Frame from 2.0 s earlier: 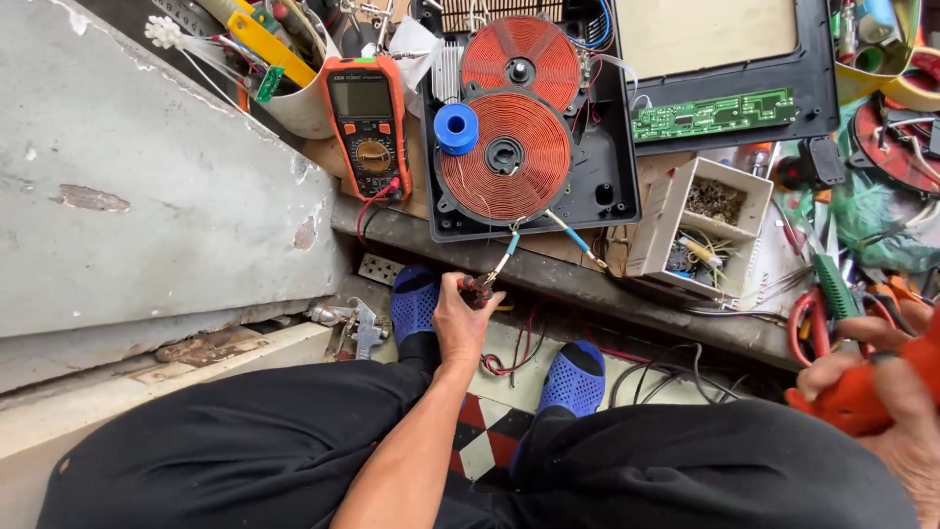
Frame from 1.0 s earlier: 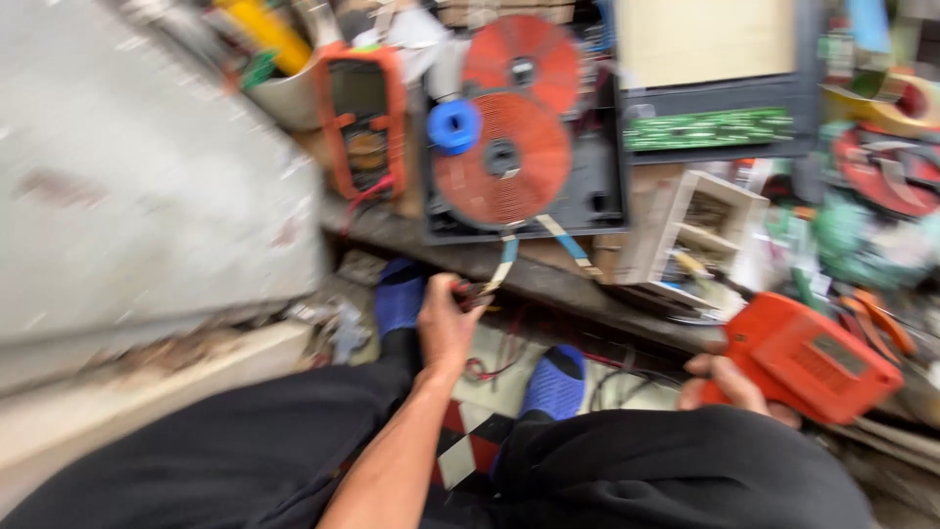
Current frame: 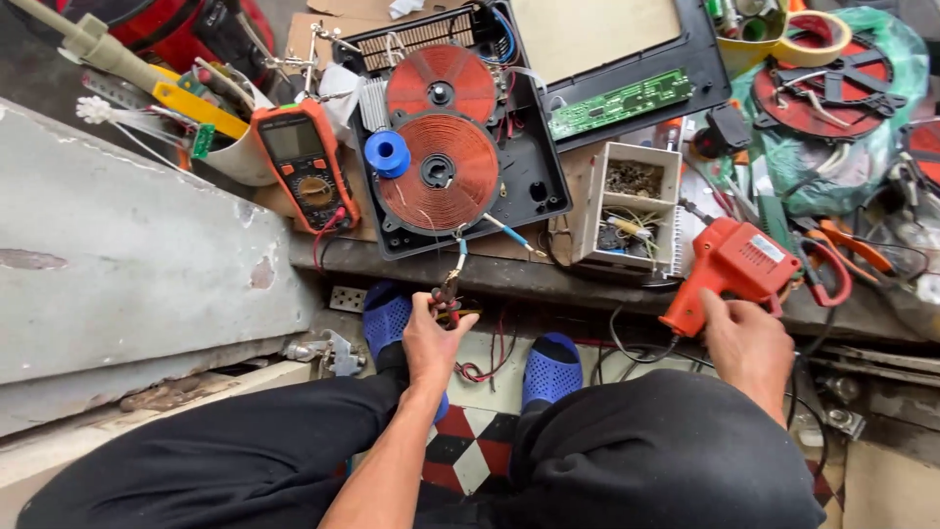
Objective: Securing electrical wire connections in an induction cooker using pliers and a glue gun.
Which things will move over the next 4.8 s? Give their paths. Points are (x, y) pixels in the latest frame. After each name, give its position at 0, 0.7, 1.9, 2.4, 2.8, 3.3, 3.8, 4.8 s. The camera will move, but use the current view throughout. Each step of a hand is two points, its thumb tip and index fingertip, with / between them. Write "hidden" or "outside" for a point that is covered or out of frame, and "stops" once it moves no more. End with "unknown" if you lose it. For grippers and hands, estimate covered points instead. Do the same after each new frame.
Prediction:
red-handled pliers: (445, 304) (453, 315) (456, 313) (455, 315) (454, 309) (444, 319) (455, 324) (450, 317)
thin silver solder wire: (386, 202) (386, 202) (386, 202) (386, 202) (424, 191) (465, 216) (477, 213) (476, 210)
blue-and-white sleeved coil lead: (461, 257) hidden hidden hidden hidden hidden (492, 255) hidden
left hand: (479, 319)/(443, 308) (473, 321)/(441, 315) (468, 328)/(439, 307) (467, 326)/(436, 304) (460, 325)/(433, 309) (459, 324)/(430, 315) (472, 318)/(436, 301) (466, 320)/(437, 304)
right hand: (701, 294)/(712, 313) (454, 272)/(451, 280) (445, 281)/(451, 278) (441, 286)/(446, 284) (428, 223)/(417, 207) (418, 294)/(417, 291) (425, 293)/(425, 294) (440, 289)/(445, 286)

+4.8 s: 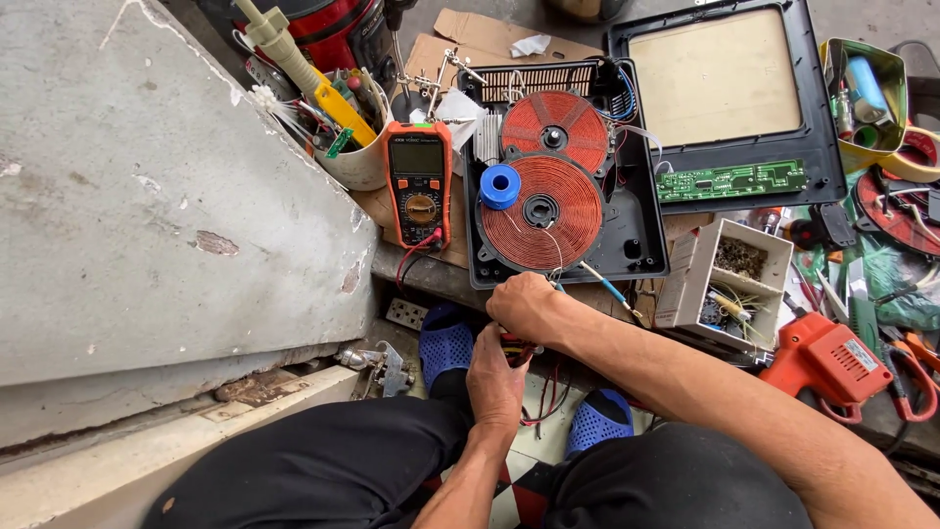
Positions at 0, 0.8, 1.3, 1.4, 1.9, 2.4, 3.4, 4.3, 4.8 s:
orange soldering gun: (825, 363) (825, 363) (825, 363) (825, 363) (825, 363) (825, 363) (825, 363) (825, 363) (842, 346)
red-handled pliers: (517, 348) (521, 332) stops
blue solder spool: (499, 187) (499, 187) (505, 207) stops
thin silver solder wire: (555, 247) (558, 281) (561, 287) (557, 285) (556, 284) (557, 284) (559, 280) (572, 305) (572, 305)
right hand: (507, 318)/(511, 316) (595, 330)/(581, 314) (581, 322)/(566, 314) (578, 318)/(566, 309) (563, 312)/(555, 306) (561, 311)/(555, 301) (556, 316)/(551, 301) (892, 434)/(851, 425) (798, 347)/(777, 356)

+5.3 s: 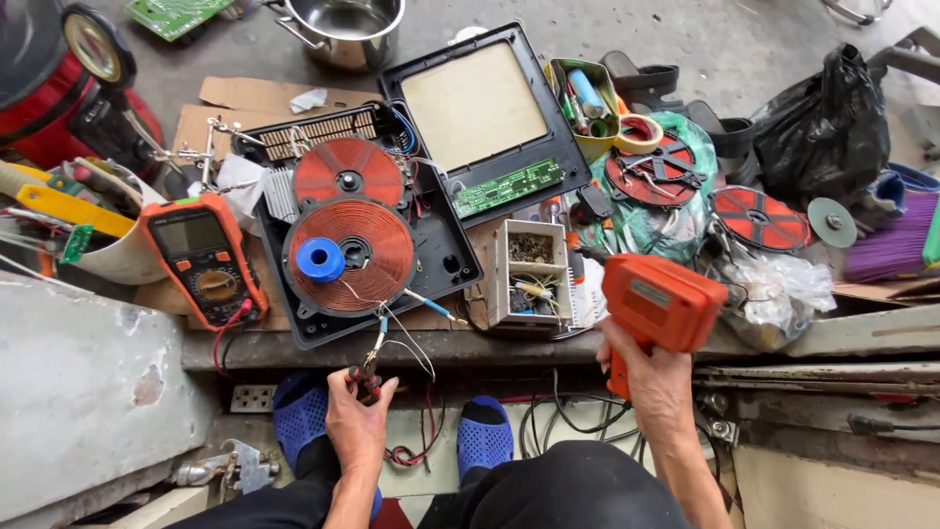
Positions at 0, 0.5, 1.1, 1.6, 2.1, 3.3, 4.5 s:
orange soldering gun: (656, 306) (587, 251) (584, 252) (584, 256) (589, 260) (511, 361) (509, 360)
right hand: (608, 328)/(613, 313) (562, 287)/(573, 299) (556, 284)/(567, 296) (547, 290)/(562, 313) (557, 290)/(567, 307) (479, 399)/(480, 377) (482, 406)/(480, 380)

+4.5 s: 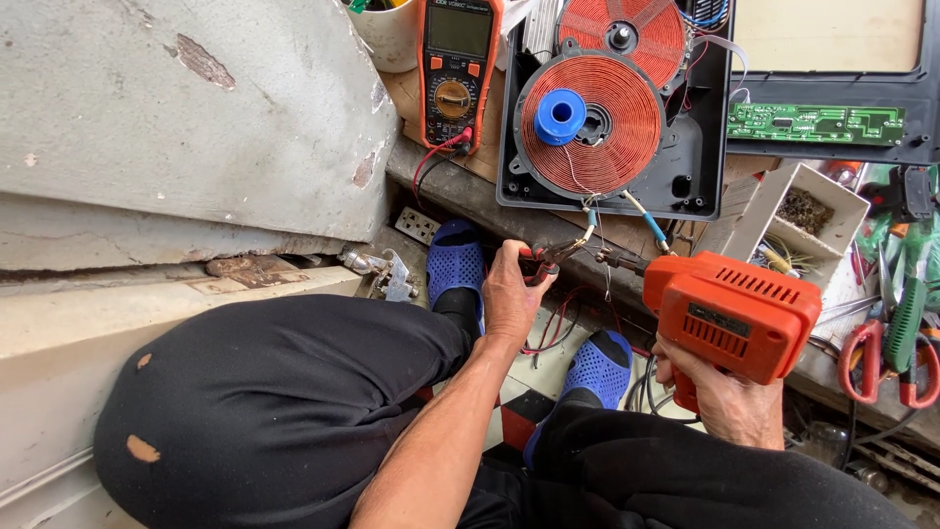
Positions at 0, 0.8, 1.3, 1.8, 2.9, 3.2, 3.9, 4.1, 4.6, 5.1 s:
orange soldering gun: (728, 316) (729, 316) (729, 315) (733, 312) (735, 313) (734, 313) (733, 313) (759, 323) (833, 341) (936, 261)
blue-and-white sleeved coil lead: (590, 222) (591, 221) (591, 221) (592, 220) (593, 221) (593, 221) (591, 219) (590, 219) (582, 219) (568, 223)
right hand: (672, 346)/(679, 319) (671, 346)/(679, 321) (673, 344)/(681, 319) (675, 342)/(682, 319) (676, 343)/(687, 317) (677, 343)/(686, 313) (676, 342)/(685, 316) (694, 342)/(716, 299) (755, 345)/(765, 332) (867, 272)/(859, 268)

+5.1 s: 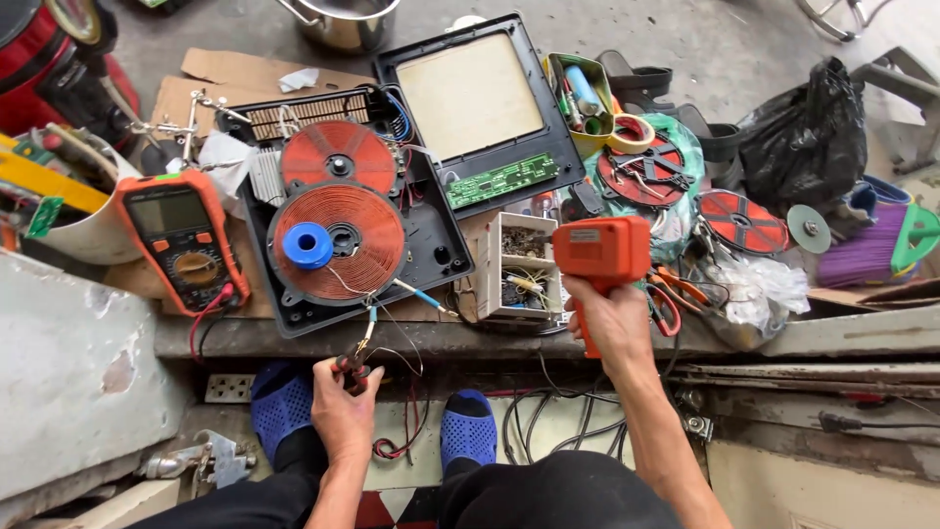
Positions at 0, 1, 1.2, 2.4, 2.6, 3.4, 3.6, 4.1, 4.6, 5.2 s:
orange soldering gun: (601, 257) (569, 332) (528, 342) (599, 338) (658, 329) (640, 294) (627, 285) (595, 289) (602, 295) (602, 295)
red-handled pliers: (352, 370) (365, 352) (367, 352) (362, 361) (362, 363) (361, 367) (362, 367) (365, 371) (364, 378) (374, 364)
blue-and-white sleeved coil lead: (370, 322) (389, 303) (392, 303) (384, 313) (382, 312) (368, 311) (370, 310) (379, 314) (382, 326) (370, 313)
left hand: (380, 376)/(346, 368) (384, 366)/(351, 356) (383, 364)/(352, 355) (384, 368)/(351, 356) (390, 369)/(358, 360) (397, 372)/(359, 367) (401, 375)/(361, 369) (400, 378)/(362, 369) (390, 383)/(359, 377) (416, 400)/(393, 395)
right hand: (570, 281)/(570, 278) (537, 363)/(545, 327) (504, 378)/(501, 371) (580, 355)/(561, 350) (651, 331)/(626, 342) (624, 292)/(605, 307) (629, 279)/(605, 307) (593, 287)/(590, 307) (607, 398)/(589, 394) (358, 386)/(383, 402)

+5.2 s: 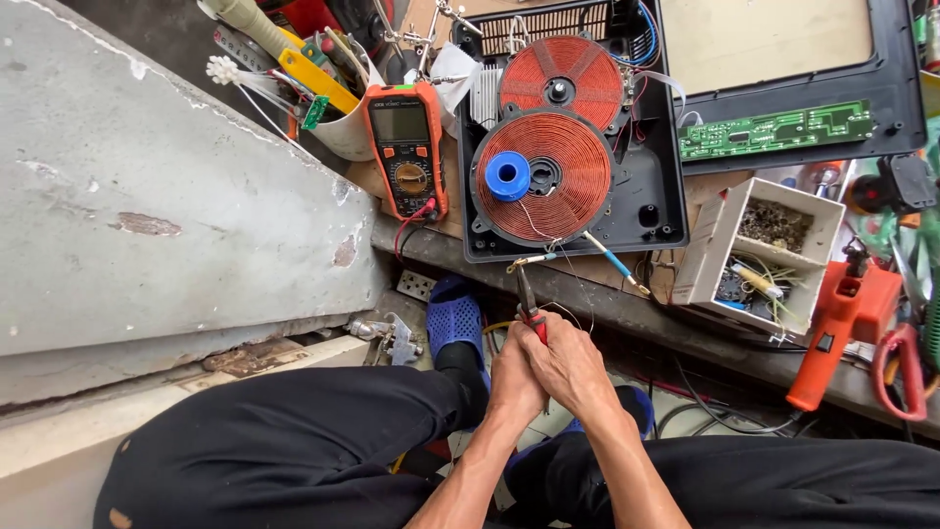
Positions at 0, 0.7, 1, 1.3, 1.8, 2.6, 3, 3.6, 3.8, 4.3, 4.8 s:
red-handled pliers: (532, 310) (531, 325) (530, 325) (530, 323) (527, 325) (528, 325) (525, 323) (524, 321) (524, 321) (535, 323) (549, 333)
left hand: (561, 355)/(540, 341) (499, 296)/(484, 284) (510, 289)/(505, 278) (503, 287)/(500, 281) (506, 288)/(501, 283) (506, 284)/(504, 281) (496, 282)/(495, 274) (503, 282)/(500, 271) (507, 283)/(504, 274) (519, 290)/(515, 282) (530, 293)/(523, 285)
right hand: (512, 326)/(531, 348) (522, 349)/(526, 369) (517, 351)/(522, 369) (514, 349)/(517, 369) (513, 348)/(515, 368) (513, 349)/(512, 369) (506, 347)/(511, 371) (504, 342)/(510, 369) (499, 340)/(508, 365) (509, 335)/(513, 352) (518, 345)/(528, 360)

